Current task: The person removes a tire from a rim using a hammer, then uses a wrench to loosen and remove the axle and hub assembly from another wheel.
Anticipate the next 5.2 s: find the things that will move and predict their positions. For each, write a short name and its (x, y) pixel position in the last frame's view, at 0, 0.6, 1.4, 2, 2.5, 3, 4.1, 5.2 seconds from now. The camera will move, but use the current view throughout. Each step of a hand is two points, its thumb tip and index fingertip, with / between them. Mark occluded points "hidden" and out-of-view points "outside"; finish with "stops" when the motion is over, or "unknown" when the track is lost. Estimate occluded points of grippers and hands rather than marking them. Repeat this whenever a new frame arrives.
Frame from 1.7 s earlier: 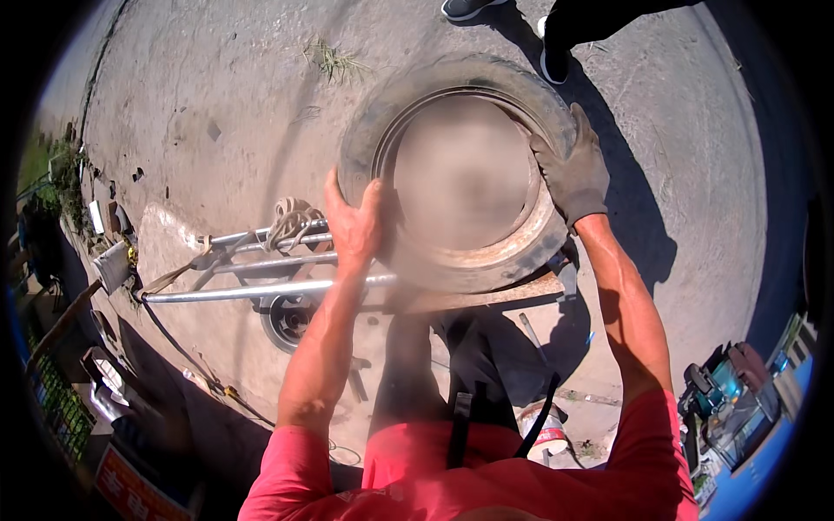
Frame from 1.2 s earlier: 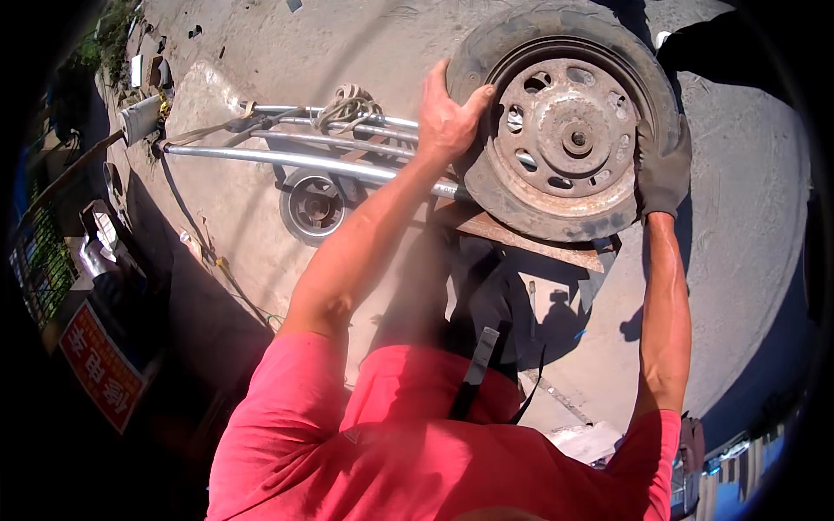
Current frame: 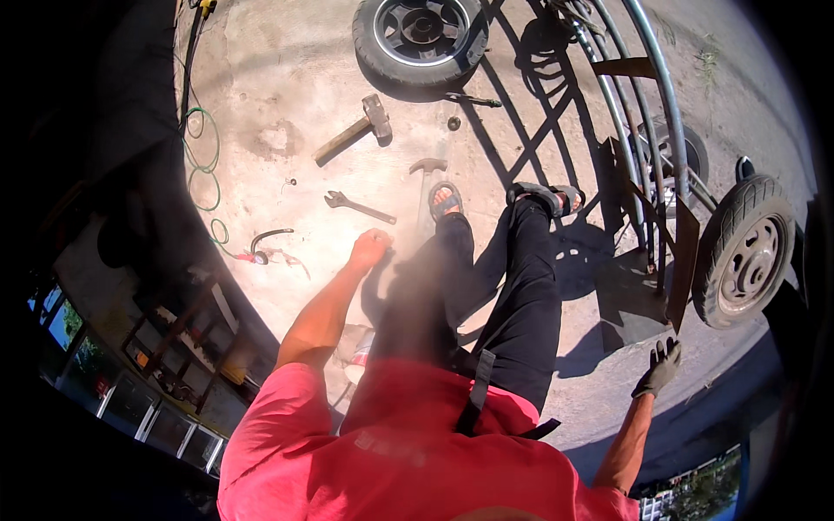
claw hammer with pale handle: (425, 186) (421, 183) (453, 206) (727, 225) (748, 233) (756, 225) (737, 231) (753, 136)
left hand: (391, 240)/(387, 240) (424, 203)/(411, 199) (434, 222)/(436, 215) (685, 266)/(706, 233) (730, 250)/(753, 239) (738, 242)/(761, 236) (712, 247)/(736, 236) (761, 179)/(753, 155)
right hand: (679, 345)/(677, 338) (642, 320)/(641, 311) (698, 330)/(696, 325) (724, 266)/(742, 275) (721, 268)/(742, 273) (718, 268)/(740, 277) (717, 263)/(736, 272) (719, 266)/(733, 279)

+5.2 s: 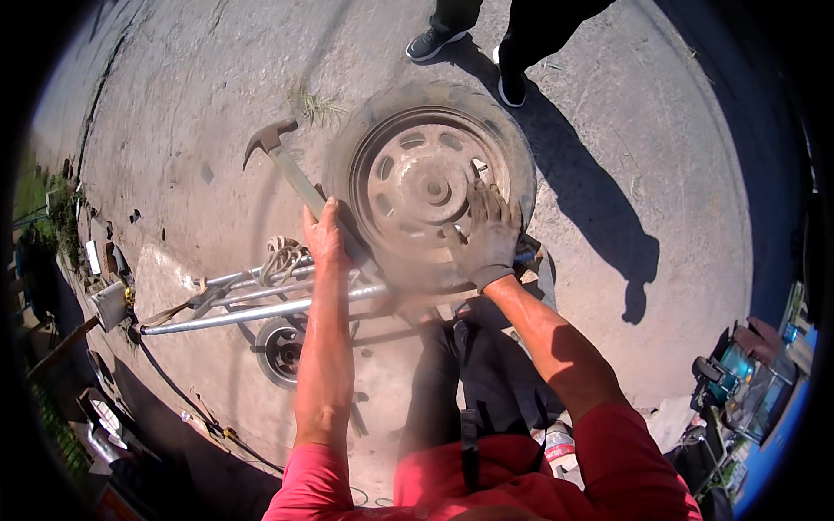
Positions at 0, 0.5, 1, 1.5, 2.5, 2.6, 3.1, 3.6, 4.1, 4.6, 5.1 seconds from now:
claw hammer with pale handle: (305, 189) (298, 186) (296, 191) (292, 196) (311, 209) (315, 213) (306, 199) (314, 307) (311, 264) (581, 226) (556, 235)
left hand: (333, 196)/(323, 187) (330, 201)/(321, 199) (330, 202)/(322, 202) (327, 205)/(317, 202) (330, 214)/(329, 201) (328, 216)/(328, 207) (320, 204)/(327, 207) (324, 311)/(325, 306) (353, 301)/(327, 276) (389, 247)/(373, 214) (319, 201)/(296, 194)
right hand: (449, 228)/(476, 184) (450, 232)/(475, 192) (448, 237)/(471, 199) (445, 241)/(465, 204) (539, 163)/(510, 160) (541, 166)/(511, 163) (535, 162)/(510, 163) (477, 72)/(486, 62) (525, 216)/(541, 189) (586, 212)/(563, 208) (527, 205)/(525, 221)

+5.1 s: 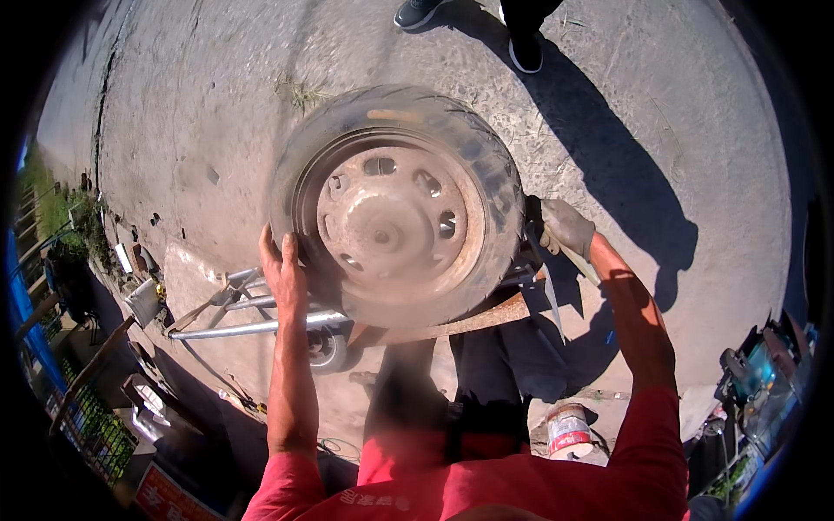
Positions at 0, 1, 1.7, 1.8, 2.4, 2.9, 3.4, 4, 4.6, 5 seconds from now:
rusty steel wheel with worn tire: (396, 208) (393, 214) (397, 211) (398, 211) (398, 211) (396, 209) (386, 211) (382, 212) (367, 215) (366, 215)
claw hammer with pale handle: (567, 247) (540, 223) (510, 163) (519, 164) (541, 170) (548, 176) (558, 184) (558, 188) (562, 172) (566, 177)
left hand: (285, 236)/(267, 224) (278, 253)/(264, 249) (265, 247)/(288, 231) (268, 247)/(288, 232) (281, 250)/(302, 231) (282, 245)/(294, 228) (280, 246)/(296, 230) stops
right hand: (533, 211)/(532, 227) (497, 196)/(485, 195) (517, 175)/(502, 176) (518, 169)/(499, 169) (536, 172)/(516, 168) (545, 172)/(522, 164) (550, 177)/(530, 163) (545, 167)/(524, 153) (555, 149)/(527, 144) (551, 146)/(523, 139)

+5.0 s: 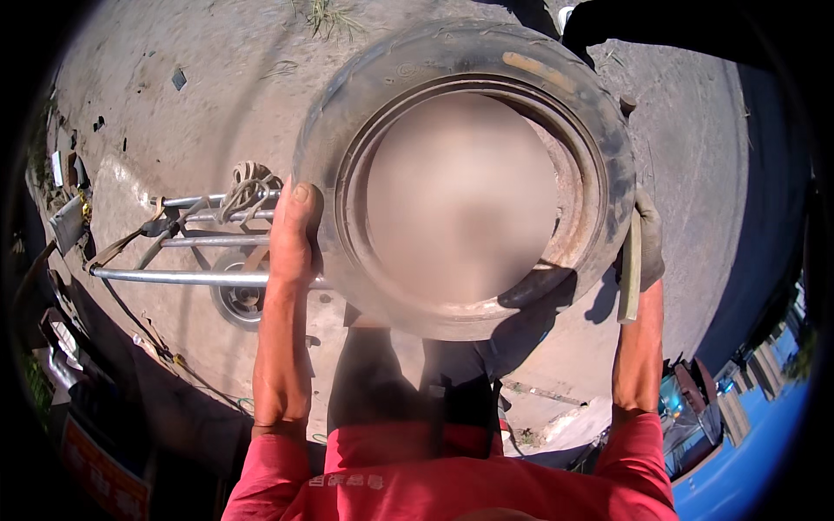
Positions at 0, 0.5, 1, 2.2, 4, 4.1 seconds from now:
rusty steel wheel with worn tire: (464, 182) (462, 186) (471, 207) (394, 388) (380, 323) (382, 319)
claw hammer with pale handle: (633, 215) (629, 215) (641, 223) (619, 330) (439, 322) (440, 320)
left hand: (299, 184)/(316, 163) (295, 183)/(316, 167) (283, 184)/(311, 165) (256, 436)/(249, 367) (334, 326)/(329, 304) (337, 321)/(334, 299)
right hand: (630, 184)/(608, 166) (629, 182)/(605, 165) (650, 191)/(625, 168) (621, 343)/(600, 323) (435, 319)/(428, 308) (436, 317)/(430, 305)

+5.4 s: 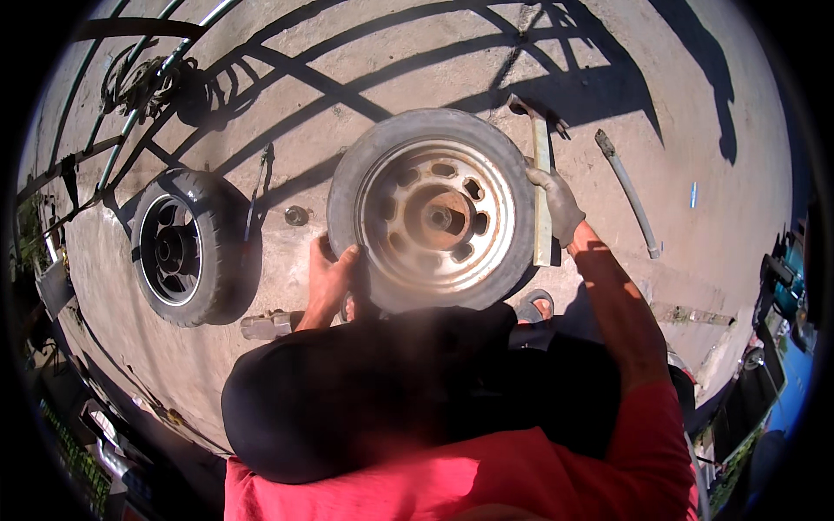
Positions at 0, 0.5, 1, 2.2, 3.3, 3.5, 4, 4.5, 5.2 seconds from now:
rusty steel wheel with worn tire: (431, 212) (439, 218) (448, 210) stops
claw hammer with pale handle: (541, 172) (550, 185) (557, 183) (549, 151) stops
small sledgehammer with wooden handle: (267, 326) (267, 326) (267, 326) (267, 326) (267, 326) (267, 326) (270, 339) (282, 333) (289, 187)
long screwdriver with red handle: (257, 194) (257, 194) (260, 192) (447, 238) (454, 189) (465, 206) (469, 212) (457, 207) (452, 213)
left hand: (354, 248)/(333, 234) (363, 253)/(347, 239) (257, 222)/(241, 211) (405, 184)/(427, 184) (352, 215)/(364, 215) (358, 214)/(368, 214) (308, 320)/(311, 314) (300, 351)/(293, 349) (329, 257)/(322, 255)
right hand: (530, 170)/(514, 162) (540, 183)/(530, 178) (549, 185)/(547, 185) (417, 250)/(385, 207) (435, 201)/(441, 200) (447, 220)/(442, 210) (453, 221)/(456, 218) (446, 220)/(451, 215) (434, 229)/(441, 226)

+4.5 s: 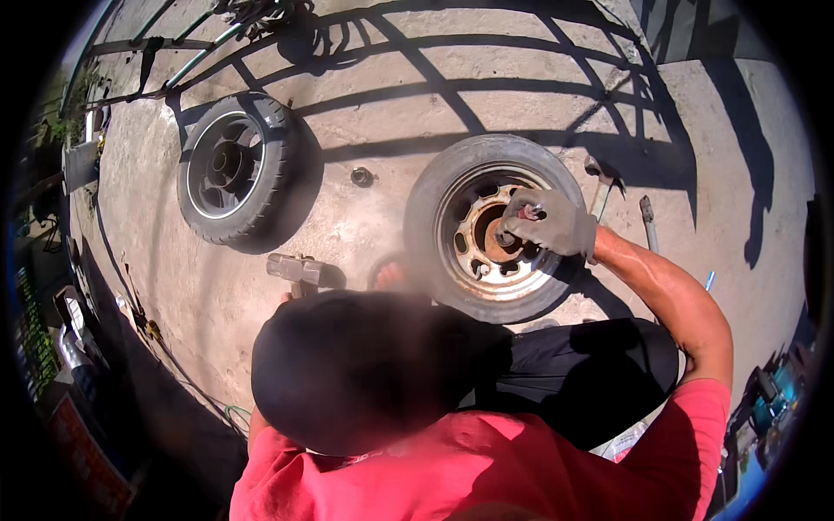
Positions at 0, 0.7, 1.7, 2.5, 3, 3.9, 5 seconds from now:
small sledgehammer with wooden handle: (300, 276) (511, 162) (698, 145) (650, 244) hidden (598, 152) (342, 264)
long screwdriver with red handle: (525, 218) (520, 221) (524, 216) (525, 222) (525, 226) hidden (540, 229)
left hand: (312, 299)/(304, 295) (444, 199)/(432, 197) (562, 200)/(567, 163) (538, 215)/(536, 203) (695, 201)/(697, 153) (510, 166)/(503, 148) (343, 286)/(332, 267)
right hand: (515, 224)/(517, 223) (503, 227)/(505, 229) (499, 218)/(505, 226) (502, 224)/(500, 216) (504, 232)/(504, 225) (509, 234)/(509, 232) (509, 224)/(515, 236)

